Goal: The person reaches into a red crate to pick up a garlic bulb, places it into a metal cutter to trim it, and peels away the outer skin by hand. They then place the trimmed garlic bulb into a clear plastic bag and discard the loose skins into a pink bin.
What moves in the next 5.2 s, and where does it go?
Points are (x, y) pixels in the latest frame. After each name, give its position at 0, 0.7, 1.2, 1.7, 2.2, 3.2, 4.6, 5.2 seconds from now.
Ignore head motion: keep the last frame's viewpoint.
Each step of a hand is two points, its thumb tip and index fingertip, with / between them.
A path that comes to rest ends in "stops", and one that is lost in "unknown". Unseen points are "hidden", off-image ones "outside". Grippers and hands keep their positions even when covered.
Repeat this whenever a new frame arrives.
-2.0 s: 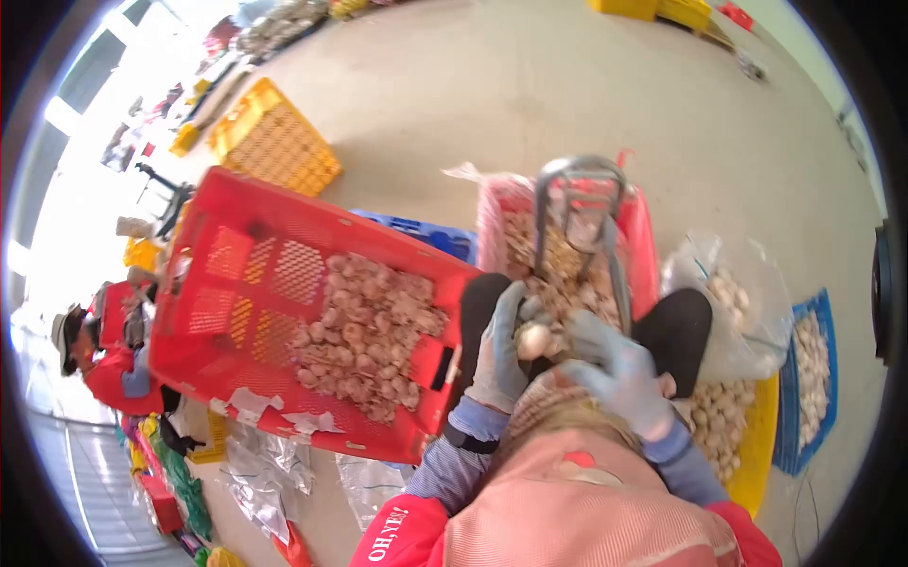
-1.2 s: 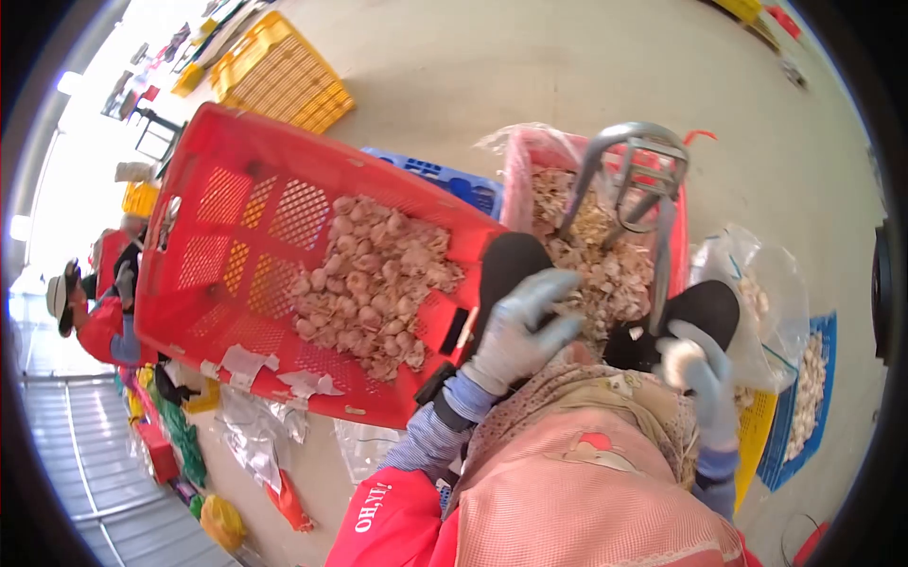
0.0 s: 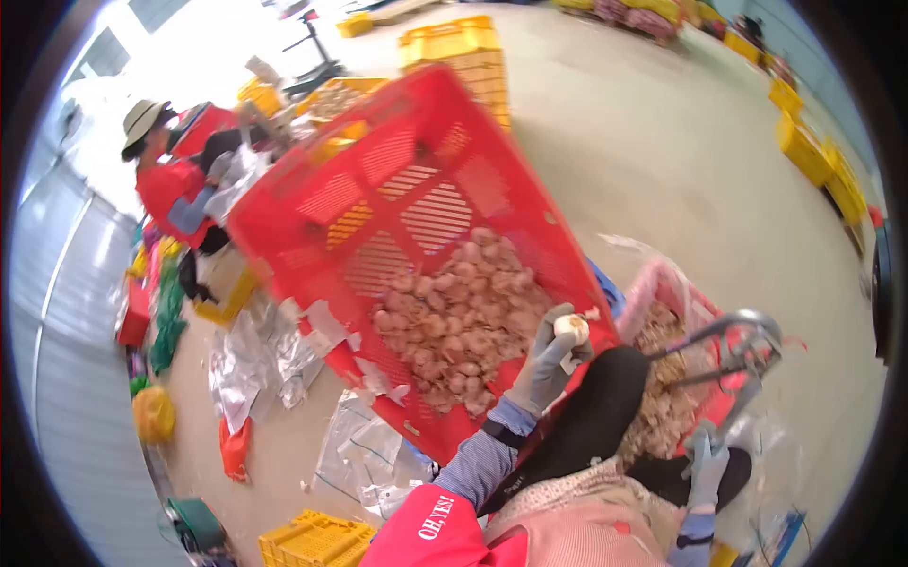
metal lever garlic cutter: (741, 361) (755, 360) (740, 360) (750, 359) (750, 359) (741, 358) (739, 361) (750, 378)
garlic bulb: (570, 329) (711, 400) (715, 399) (704, 454) (689, 446) (697, 416) hidden hidden
left hand: (568, 337)/(568, 308) (714, 407)/(711, 390) (713, 395)/(715, 400) (684, 446)/(681, 453) (690, 461)/(699, 431) (696, 438)/(706, 397) (487, 314)/(485, 307) (453, 299)/(436, 276)
right hand: (699, 433)/(700, 425) (713, 458)/(705, 454) (700, 455)/(705, 445) (703, 456)/(712, 436) (704, 449)/(694, 442) (731, 447)/(753, 428) (788, 473)/(799, 466) (703, 429)/(709, 421)

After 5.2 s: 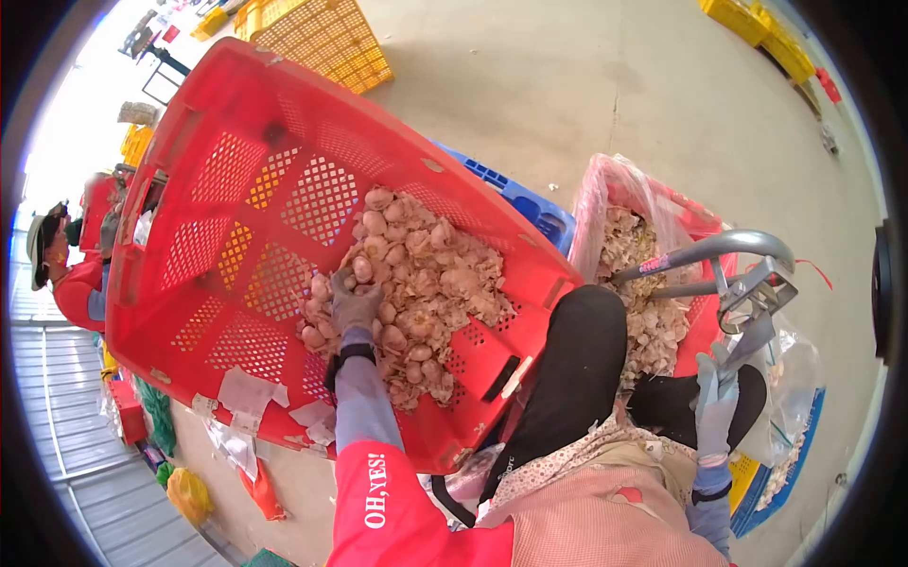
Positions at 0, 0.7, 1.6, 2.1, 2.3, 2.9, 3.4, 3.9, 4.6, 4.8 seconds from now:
metal lever garlic cutter: (752, 295) (761, 304) (746, 287) (729, 273) (755, 291) (750, 295) (750, 295) (765, 294) stops
white garlic bulb: hidden (686, 432) (673, 389) (708, 349) (692, 390) (695, 433) (681, 407) (702, 354) (711, 353) (720, 352)
pinkish garlic bulb: hidden (661, 466) (652, 431) (683, 396) (662, 439) (655, 459) (650, 454) (684, 401) (694, 397) (702, 396)
left hand: (372, 285)/(344, 267) (658, 472)/(699, 404) (686, 408)/(676, 370) (720, 365)/(711, 334) (692, 418)/(698, 360) (680, 422)/(681, 427) (673, 425)/(682, 406) (707, 366)/(699, 361) (695, 345)/(715, 351) (710, 358)/(720, 351)
right hand: (706, 365)/(711, 349) (702, 417)/(686, 394) (726, 397)/(716, 381) (704, 373)/(719, 351) (726, 421)/(732, 394) (700, 449)/(695, 414) (717, 431)/(737, 407) (725, 427)/(716, 415) (742, 431)/(729, 413) (741, 433)/(727, 417)

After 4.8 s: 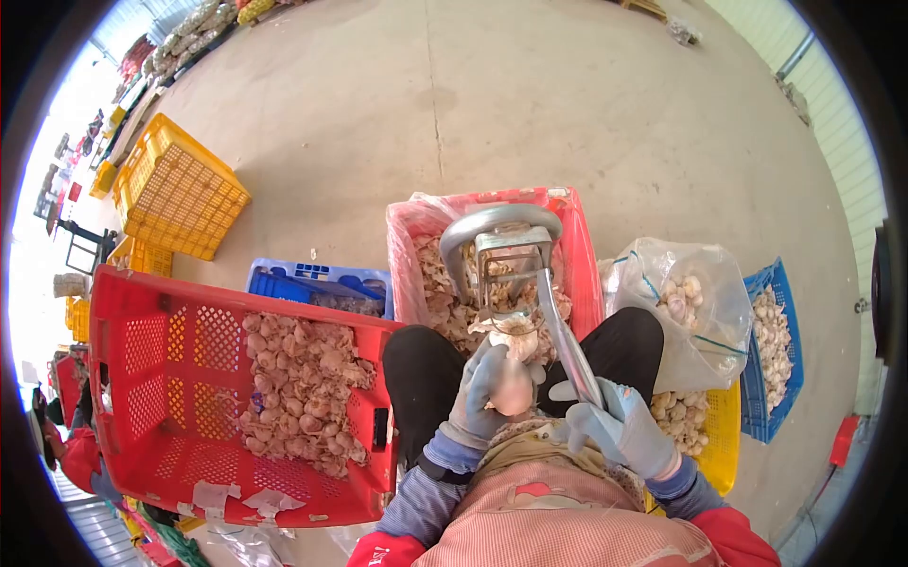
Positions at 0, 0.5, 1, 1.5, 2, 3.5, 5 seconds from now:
white garlic bulb: (516, 340) hidden hidden hidden hidden (498, 428) (514, 340)
pinkish garlic bulb: (512, 390) (494, 383) (487, 417) (373, 446) (368, 405) (482, 452) (512, 386)
left hand: (496, 354)/(523, 337) (466, 341)/(497, 334) (481, 395)/(486, 368) (327, 430)/(365, 394) (323, 410)/(366, 375) (508, 445)/(485, 405) (515, 358)/(508, 330)
right hand: (572, 412)/(561, 397) (552, 393)/(561, 368) (519, 399)/(518, 373) (488, 354)/(500, 352) (482, 367)/(490, 365) (503, 437)/(493, 412) (561, 409)/(556, 400)

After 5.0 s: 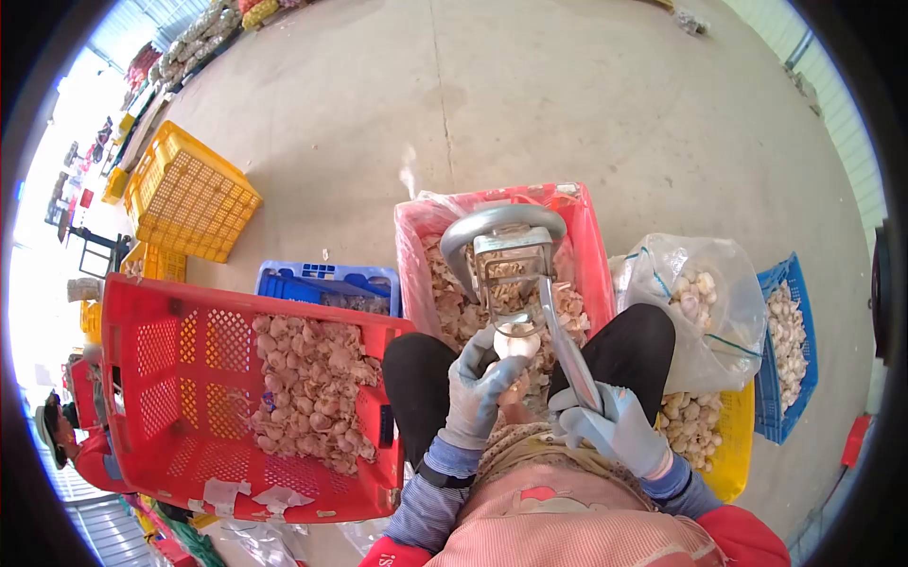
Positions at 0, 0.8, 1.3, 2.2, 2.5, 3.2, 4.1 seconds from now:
white garlic bulb: (516, 342) (581, 402) hidden hidden hidden hidden hidden
pinkish garlic bulb: (514, 388) (532, 449) (519, 402) (502, 361) (537, 388) (509, 349) (523, 387)
left hand: (516, 361)/(511, 331) (545, 415)/(555, 401) (505, 415)/(520, 373) (480, 358)/(501, 344) (521, 415)/(526, 393) (507, 372)/(506, 346) (517, 386)/(527, 365)
right hand: (562, 414)/(559, 404) (579, 424)/(597, 376) (588, 377)/(604, 335) (555, 381)/(575, 339) (537, 417)/(535, 382) (551, 397)/(547, 383) (554, 416)/(578, 363)

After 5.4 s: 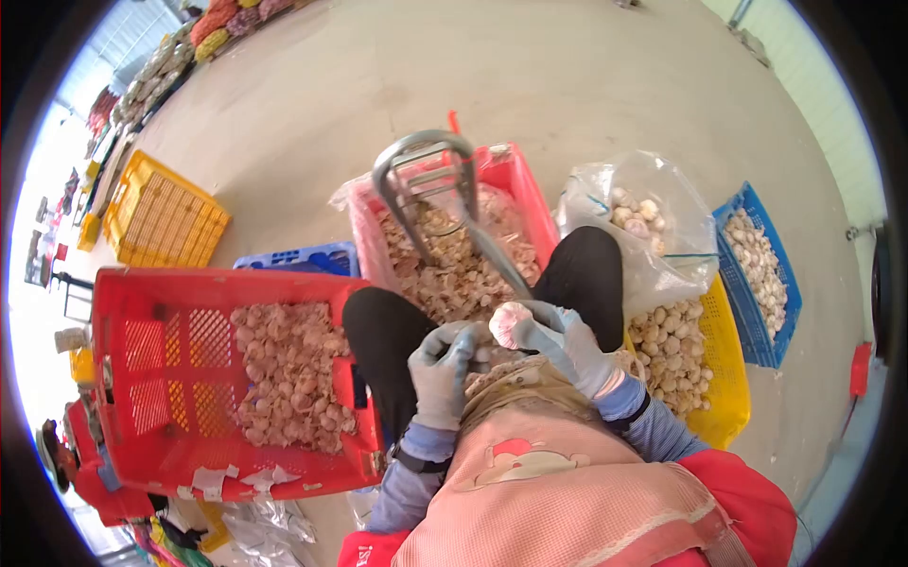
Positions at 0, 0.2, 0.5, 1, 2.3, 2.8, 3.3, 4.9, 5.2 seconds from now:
pinkish garlic bulb: (511, 325) (633, 225) (628, 239) hidden hidden hidden hidden hidden hidden
garlic bulb: hidden hidden hidden hidden (327, 315) (468, 353) (525, 335) hidden hidden
left hand: (467, 330)/(471, 330) (430, 325)/(421, 317) (303, 354)/(278, 340) (264, 401)/(269, 399) (296, 321)/(323, 279) (491, 366)/(436, 294) (334, 332)/(337, 314) (282, 340)/(276, 332) (325, 336)/(316, 322)
right hand: (521, 322)/(512, 305) (629, 236)/(631, 216) (637, 278)/(646, 259) (599, 273)/(595, 242) (466, 296)/(471, 243) (468, 360)/(444, 303) (510, 350)/(509, 305) (553, 352)/(551, 341) (560, 365)/(557, 353)

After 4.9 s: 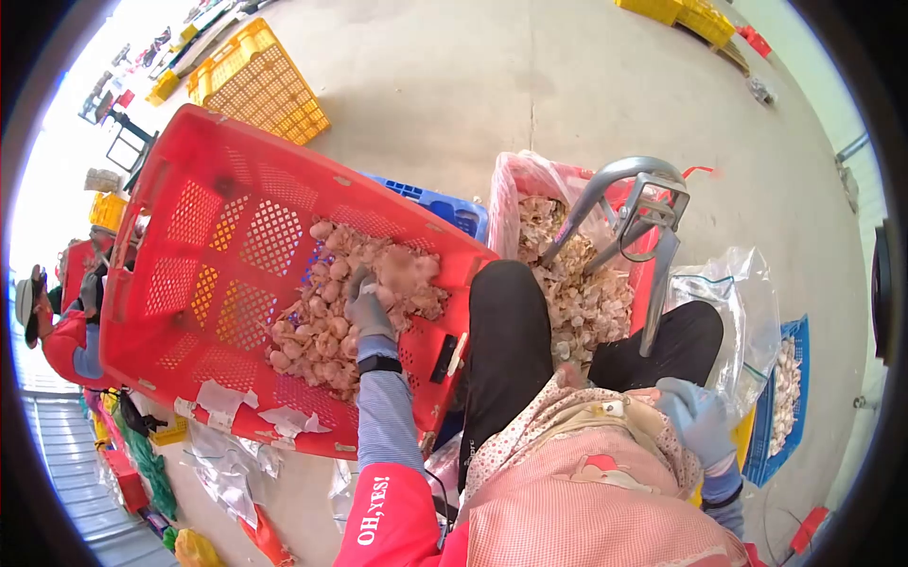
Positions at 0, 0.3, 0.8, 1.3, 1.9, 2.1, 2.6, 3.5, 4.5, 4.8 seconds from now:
metal lever garlic cutter: (648, 213) (648, 213) (648, 213) (648, 213) (621, 219) (649, 213) (639, 218) (646, 219) (639, 216) (658, 214)
large garlic bulb: hidden hidden (407, 278) (626, 354) (600, 296) (617, 280) (621, 279) (636, 364) (628, 283) (634, 354)
small garlic bulb: hidden hidden (403, 315) (484, 328) (601, 344) (617, 320) (623, 315) (593, 408) (615, 334) (608, 394)
left hand: (369, 276)/(363, 264) (421, 291)/(414, 272) (402, 286)/(403, 272) (621, 385)/(617, 337) (614, 318)/(597, 281) (632, 298)/(615, 261) (640, 292)/(618, 265) (616, 372)/(607, 340) (625, 280)/(628, 286) (630, 347)/(633, 351)
right hand: (671, 402)/(669, 392) (668, 415)/(668, 403) (649, 403)/(656, 375) (644, 355)/(627, 342) (636, 318)/(637, 304) (671, 328)/(652, 327) (661, 332)/(651, 327) (658, 354)/(628, 355) (645, 313)/(645, 293) (664, 362)/(666, 326)

